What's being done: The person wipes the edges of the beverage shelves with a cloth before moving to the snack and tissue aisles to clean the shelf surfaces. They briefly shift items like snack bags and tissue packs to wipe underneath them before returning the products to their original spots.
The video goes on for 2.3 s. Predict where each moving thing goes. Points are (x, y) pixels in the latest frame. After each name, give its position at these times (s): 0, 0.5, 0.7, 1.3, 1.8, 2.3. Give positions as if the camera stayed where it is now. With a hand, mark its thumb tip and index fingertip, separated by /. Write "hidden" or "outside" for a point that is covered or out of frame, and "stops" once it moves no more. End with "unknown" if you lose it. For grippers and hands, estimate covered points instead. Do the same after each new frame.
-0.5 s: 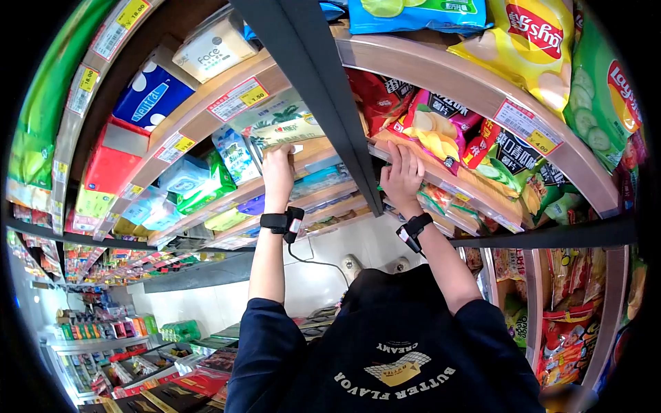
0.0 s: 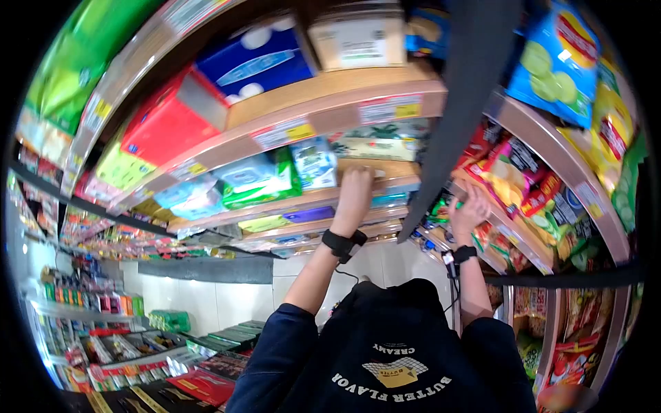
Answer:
small white wiping cloth: (376, 173) (263, 209) (224, 232) (168, 239) (173, 230) (149, 266)
left hand: (366, 182)/(368, 175) (266, 228)/(265, 210) (229, 246)/(226, 231) (176, 252)/(171, 240) (181, 235)/(176, 227) (153, 274)/(146, 267)
right hand: (458, 195)/(468, 181) (466, 193)/(475, 181) (469, 191)/(479, 180) (473, 194)/(481, 185) (328, 202)/(332, 192) (247, 254)/(251, 249)

